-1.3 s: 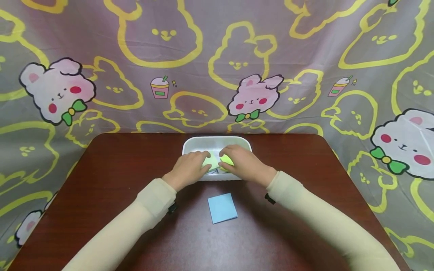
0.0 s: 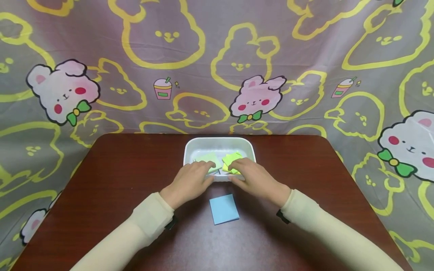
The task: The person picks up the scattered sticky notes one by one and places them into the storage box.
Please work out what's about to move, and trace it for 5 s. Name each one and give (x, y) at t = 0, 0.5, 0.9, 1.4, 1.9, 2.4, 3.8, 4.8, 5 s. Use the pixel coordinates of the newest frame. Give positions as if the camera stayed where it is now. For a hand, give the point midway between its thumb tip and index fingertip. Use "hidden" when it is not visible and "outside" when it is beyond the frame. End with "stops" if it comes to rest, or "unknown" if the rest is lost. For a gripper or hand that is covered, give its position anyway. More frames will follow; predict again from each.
left hand: (215, 172) (214, 176) (216, 181) (220, 187) (222, 196) (224, 199) (221, 209) (220, 196) (220, 195)
right hand: (228, 175) (231, 181) (233, 187) (234, 197) (234, 199) (235, 201) (235, 201) stops

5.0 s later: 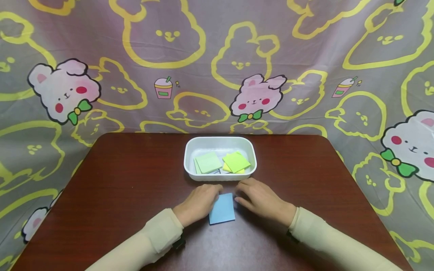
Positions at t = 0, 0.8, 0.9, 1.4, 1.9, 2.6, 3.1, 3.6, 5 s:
blue sticky note pad: (222, 209) (220, 200) (220, 199) (220, 195) (219, 192) (218, 187) (217, 185) (215, 177) (214, 168)
left hand: (220, 194) (220, 187) (220, 186) (218, 182) (217, 178) (216, 174) (215, 171) (211, 165) (210, 155)
right hand: (235, 197) (236, 191) (235, 190) (235, 187) (235, 182) (235, 179) (235, 176) (234, 172) (231, 166)

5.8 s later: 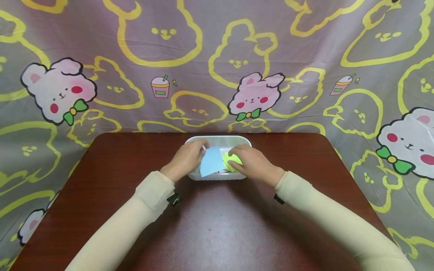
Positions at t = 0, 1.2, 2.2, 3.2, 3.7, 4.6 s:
blue sticky note pad: (211, 162) (208, 154) (208, 153) (208, 159) stops

